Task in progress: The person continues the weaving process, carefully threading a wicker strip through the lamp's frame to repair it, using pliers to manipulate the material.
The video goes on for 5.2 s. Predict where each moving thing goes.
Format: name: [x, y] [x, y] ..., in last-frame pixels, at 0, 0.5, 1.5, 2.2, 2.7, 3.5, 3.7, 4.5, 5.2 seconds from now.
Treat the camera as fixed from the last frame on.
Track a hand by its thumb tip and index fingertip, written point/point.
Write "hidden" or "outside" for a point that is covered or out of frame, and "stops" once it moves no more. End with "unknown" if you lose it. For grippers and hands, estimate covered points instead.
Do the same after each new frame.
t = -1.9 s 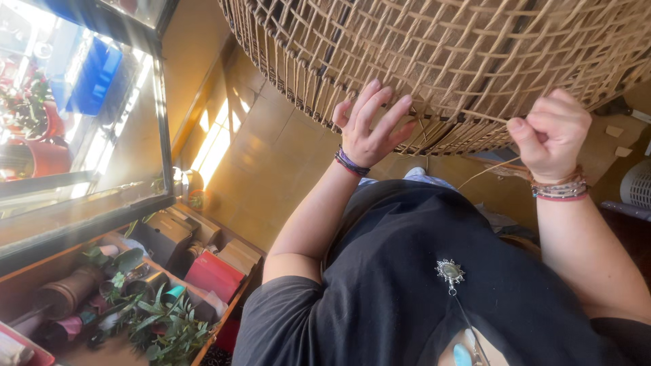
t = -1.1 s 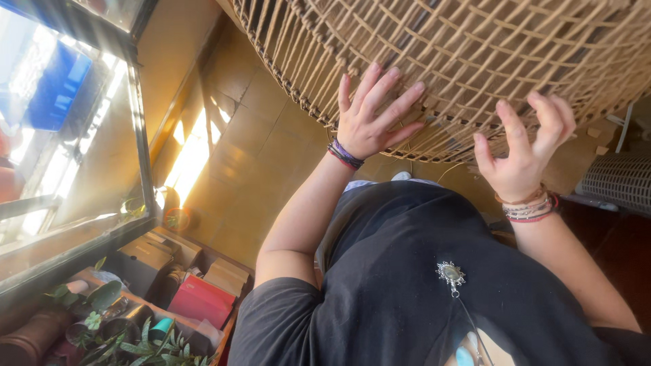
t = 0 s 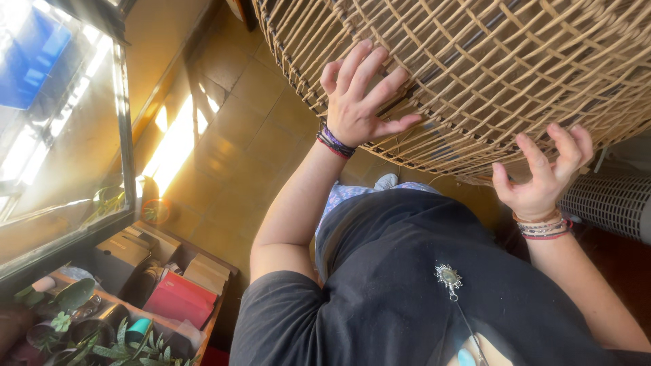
large woven wicker lampshade: [458, 66] [458, 63] [474, 79] [474, 75] [491, 40] outside outside outside outside
long thin wicker strip: hidden hidden [554, 150] [562, 151] hidden hidden hidden hidden [367, 24]
left hand: [422, 118]/[405, 74] [387, 106]/[375, 42] [482, 134]/[504, 127] [480, 133]/[505, 128] [452, 154]/[487, 138] [466, 137]/[490, 127] [448, 117]/[467, 99] outside [347, 32]/outside
right hand: [499, 162]/[518, 138] [570, 151]/[583, 142] [565, 146]/[582, 172] [579, 152]/[593, 176] outside outside outside outside [359, 42]/[364, 34]

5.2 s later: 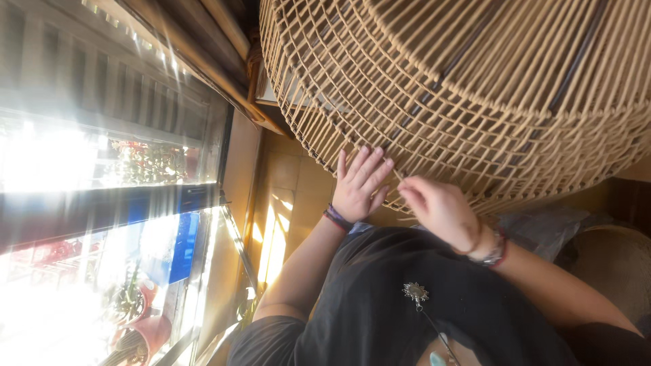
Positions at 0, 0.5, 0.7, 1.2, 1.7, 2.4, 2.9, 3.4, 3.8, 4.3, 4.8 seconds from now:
large woven wicker lampshade: [468, 86] [491, 128] stops
long thin wicker strip: [401, 177] [518, 251] [577, 258] [593, 274] [592, 275] [568, 298] [565, 287] [579, 289] [599, 284] outside outside
left hand: [390, 185]/[393, 162] [500, 252]/[501, 214] [520, 261]/[535, 245] [438, 259]/[434, 260] [476, 265]/[473, 249] [490, 288]/[481, 279] [419, 255]/[419, 257] [540, 303]/[556, 265] [577, 302]/[597, 274] outside [596, 215]/[580, 218]
right hand: [402, 194]/[402, 182] [532, 256]/[527, 250] [635, 277]/[622, 270] outside outside [639, 327]/[639, 320] outside [611, 306]/[610, 300] [617, 291]/[619, 287] outside outside

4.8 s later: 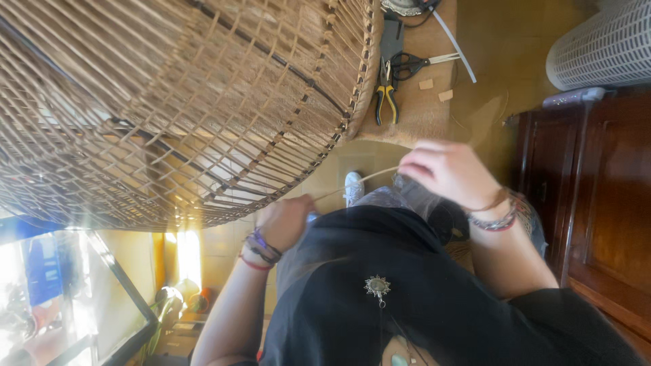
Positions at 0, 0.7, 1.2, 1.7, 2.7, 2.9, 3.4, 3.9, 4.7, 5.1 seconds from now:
long thin wicker strip: [366, 178] [359, 134] [313, 155] [174, 266] outside outside outside [39, 226] [15, 214] [86, 232]
yellow and black needle-nose pliers: [386, 96] [386, 96] [392, 103] [211, 262] [45, 249] [36, 245] [2, 256] [93, 282] [75, 241] [131, 279]
left hand: [316, 208]/[309, 212] [343, 163]/[343, 161] [306, 169]/[317, 173] [175, 270]/[181, 261] outside outside outside outside [9, 212]/[7, 206] [41, 237]/[24, 232]
right hand: [401, 167]/[405, 168] [381, 121]/[383, 118] [401, 122]/[407, 119] [224, 275]/[230, 257] [69, 281]/[60, 261] [50, 280]/[47, 256] [13, 292]/[18, 273] [106, 309]/[122, 287] [94, 261]/[87, 260] [137, 302]/[157, 280]

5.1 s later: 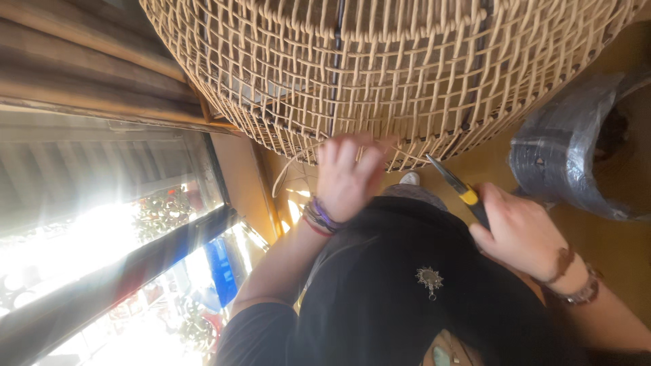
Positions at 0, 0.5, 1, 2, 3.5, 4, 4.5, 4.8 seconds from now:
long thin wicker strip: [409, 156] [396, 134] [419, 139] [439, 127] [477, 133] [505, 122] [494, 115] [472, 121]
yellow and black needle-nose pliers: [468, 195] [440, 171] [497, 173] [494, 155] [585, 148] [577, 135] [569, 126] [559, 124]
left hand: [389, 160]/[382, 154] [389, 136]/[381, 145] [401, 144]/[370, 135] [441, 132]/[427, 138] [477, 140]/[438, 139] [496, 121]/[494, 124] [510, 118]/[485, 128] [494, 122]/[469, 99]
right hand: [468, 224]/[477, 198] [451, 202]/[436, 202] [506, 192]/[511, 176] [491, 186]/[476, 191] [591, 164]/[575, 141] [571, 164]/[543, 163] [563, 146]/[556, 156] [560, 147]/[553, 120]

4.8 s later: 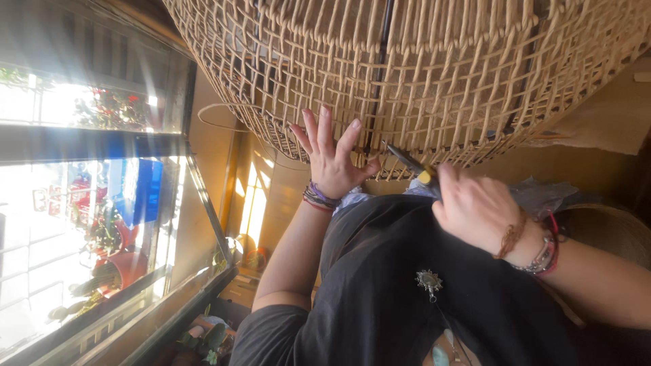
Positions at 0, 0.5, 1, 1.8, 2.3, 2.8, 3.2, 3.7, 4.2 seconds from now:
long thin wicker strip: [381, 148] [427, 154] [408, 153] [430, 148] [458, 157] [446, 154] [435, 152] [417, 148] [444, 178]
yellow and black needle-nose pliers: [424, 176] [510, 185] [448, 181] [499, 180] [567, 171] [586, 124] [582, 76] [590, 95] [590, 95]
left hand: [387, 153]/[360, 118] [375, 153]/[373, 126] [400, 154]/[389, 162] [402, 155]/[386, 134] [393, 157]/[405, 146] [513, 172]/[526, 168] [521, 186]/[523, 178] [384, 166]/[375, 155] [378, 158]/[365, 143]
right hand: [436, 203]/[444, 179] [526, 206]/[526, 179] [468, 212]/[446, 209] [518, 193]/[522, 180] [589, 189]/[582, 154] [564, 135]/[579, 134] [568, 90]/[604, 75] [451, 173]/[436, 162] [431, 176]/[419, 166]

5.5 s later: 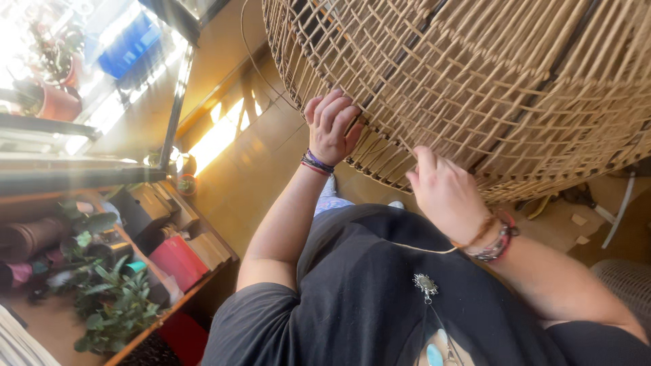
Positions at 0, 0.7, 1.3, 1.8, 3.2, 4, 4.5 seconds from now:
long thin wicker strip: [407, 148] [429, 172] [409, 156] [439, 181] [397, 144] [434, 188] [403, 151]
left hand: [359, 123]/[357, 108] [368, 130]/[360, 121] [367, 132]/[360, 118] [361, 127]/[356, 121] [362, 133]/[354, 118] stops
right hand: [410, 177]/[415, 153] [442, 200]/[442, 187] [402, 167]/[387, 184] [470, 208]/[461, 240] [401, 145]/[411, 175] [471, 222]/[483, 253] [411, 154]/[420, 184]

